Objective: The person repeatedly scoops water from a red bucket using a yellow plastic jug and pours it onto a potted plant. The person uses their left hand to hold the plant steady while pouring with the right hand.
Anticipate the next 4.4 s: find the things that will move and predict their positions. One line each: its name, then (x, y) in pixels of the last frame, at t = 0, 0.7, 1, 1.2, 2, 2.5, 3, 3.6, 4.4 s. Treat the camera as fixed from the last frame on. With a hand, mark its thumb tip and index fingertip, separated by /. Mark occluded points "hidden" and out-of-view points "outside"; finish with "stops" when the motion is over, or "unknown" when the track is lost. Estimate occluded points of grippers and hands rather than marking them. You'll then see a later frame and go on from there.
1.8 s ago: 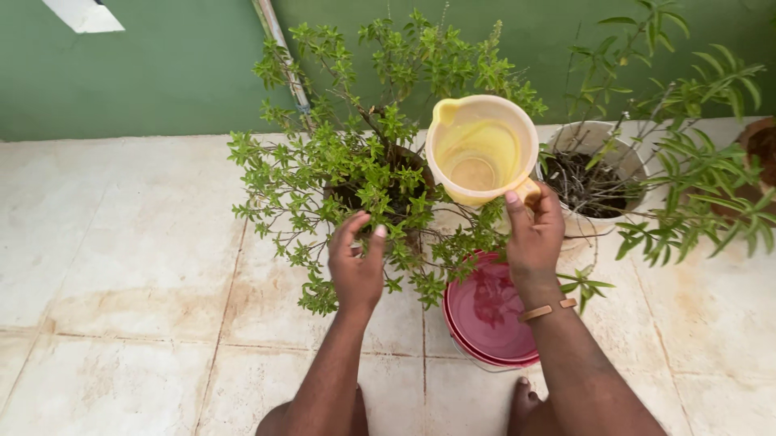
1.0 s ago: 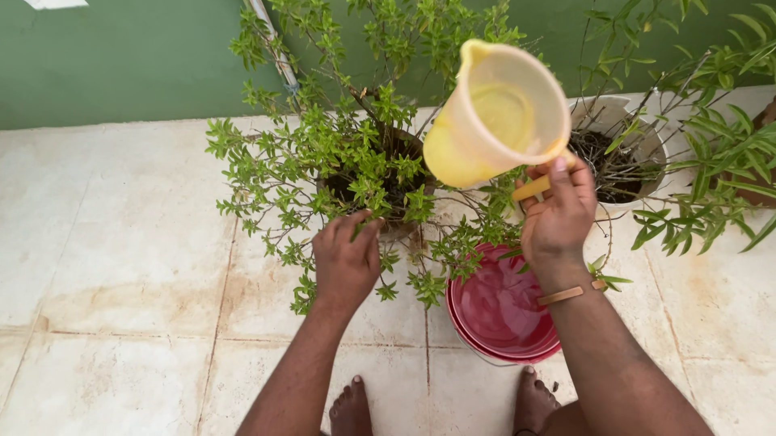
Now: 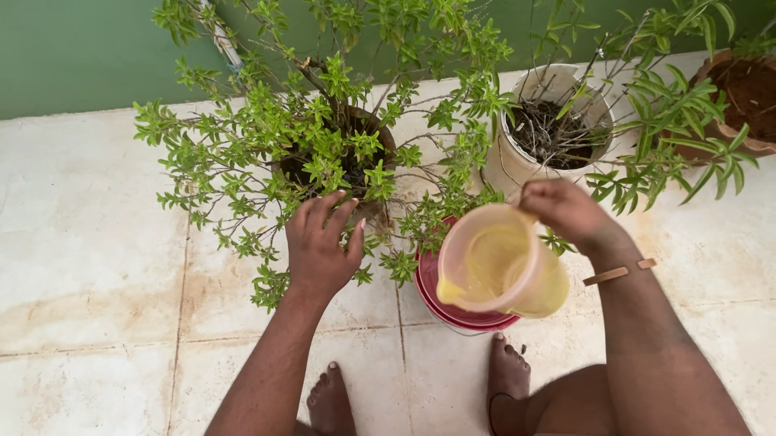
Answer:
yellow plastic jug: (501, 263) (480, 271) (478, 260) (477, 263) (478, 262) (480, 261) (474, 263) (478, 270) (492, 185)
left hand: (358, 226)/(352, 202) (361, 227)/(357, 202) (362, 230)/(357, 206) (361, 231)/(356, 207) (357, 231)/(352, 208) (348, 229)/(341, 206) (349, 226)/(341, 203) (343, 225)/(337, 202) (342, 221)/(335, 206)
right hand: (522, 200)/(521, 214) (484, 271)/(484, 250) (484, 261)/(479, 240) (480, 262)/(471, 240) (477, 256)/(470, 239) (478, 252)/(466, 229) (474, 257)/(461, 231) (525, 269)/(514, 247) (567, 191)/(557, 172)

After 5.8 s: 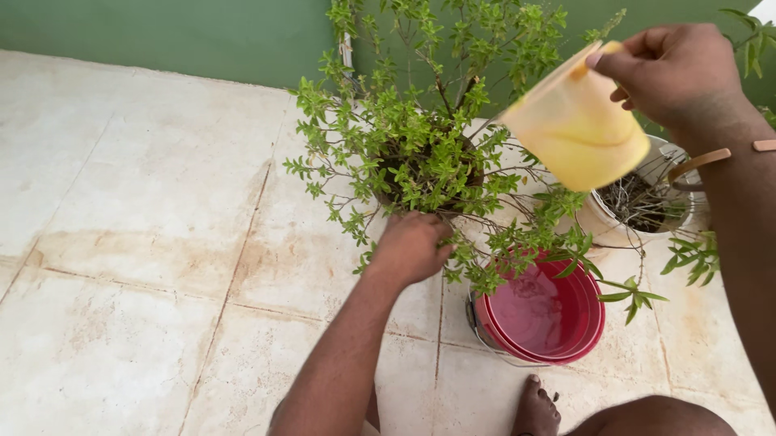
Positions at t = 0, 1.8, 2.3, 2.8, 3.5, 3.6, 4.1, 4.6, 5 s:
yellow plastic jug: (578, 121) (631, 54) hidden hidden (595, 191) (580, 186) (592, 192) (574, 316) (573, 314)
left hand: (455, 252)/(450, 237) (473, 269)/(471, 251) (474, 266)/(471, 250) (472, 255)/(470, 242) (465, 244)/(460, 222) (471, 243)/(466, 220) (482, 241)/(480, 213) stops
right hand: (596, 62)/(612, 71) outside unknown

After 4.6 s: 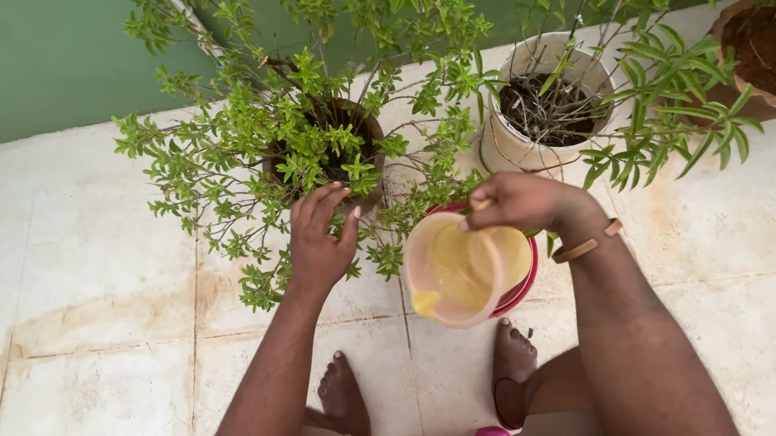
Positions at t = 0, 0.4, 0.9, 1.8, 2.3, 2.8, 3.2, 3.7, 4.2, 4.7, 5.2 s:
yellow plastic jug: (464, 266) (477, 259) (485, 267) (469, 255) (461, 243) (469, 250) (478, 254) (464, 227) (456, 108) (514, 96) (451, 75)
left hand: (357, 213)/(346, 190) (356, 216)/(345, 195) (356, 216)/(345, 199) (339, 205)/(328, 189) (361, 196)/(344, 177) (355, 208)/(339, 187) (347, 207)/(330, 188) (313, 193)/(301, 177) (301, 191)/(291, 178) (287, 194)/(275, 182) (265, 195)/(253, 187)
right hand: (468, 226)/(492, 227) (464, 241)/(488, 237) (468, 234)/(489, 237) (461, 236)/(474, 235) (461, 222)/(466, 216) (451, 230)/(463, 225) (472, 229)/(486, 238) (486, 211)/(497, 216) (500, 110)/(508, 94) (539, 87)/(574, 78) (452, 53)/(490, 23)

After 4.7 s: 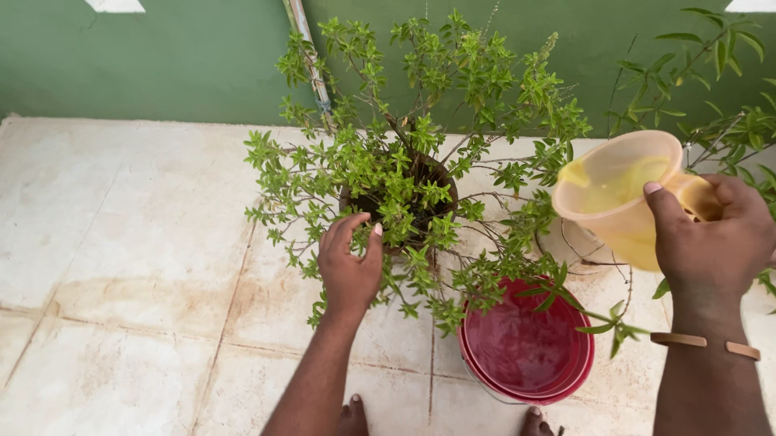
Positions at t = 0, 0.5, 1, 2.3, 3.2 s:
yellow plastic jug: (623, 196) (566, 164) (425, 153) (281, 227) (219, 196)
left hand: (377, 233)/(369, 219) (360, 229)/(350, 219) (380, 238)/(387, 233) (350, 271)/(326, 281) (204, 240)/(213, 254)
right hand: (654, 194)/(691, 194) (575, 146)/(616, 128) (485, 178)/(479, 179) (386, 201)/(366, 202) (420, 11)/(404, 31)

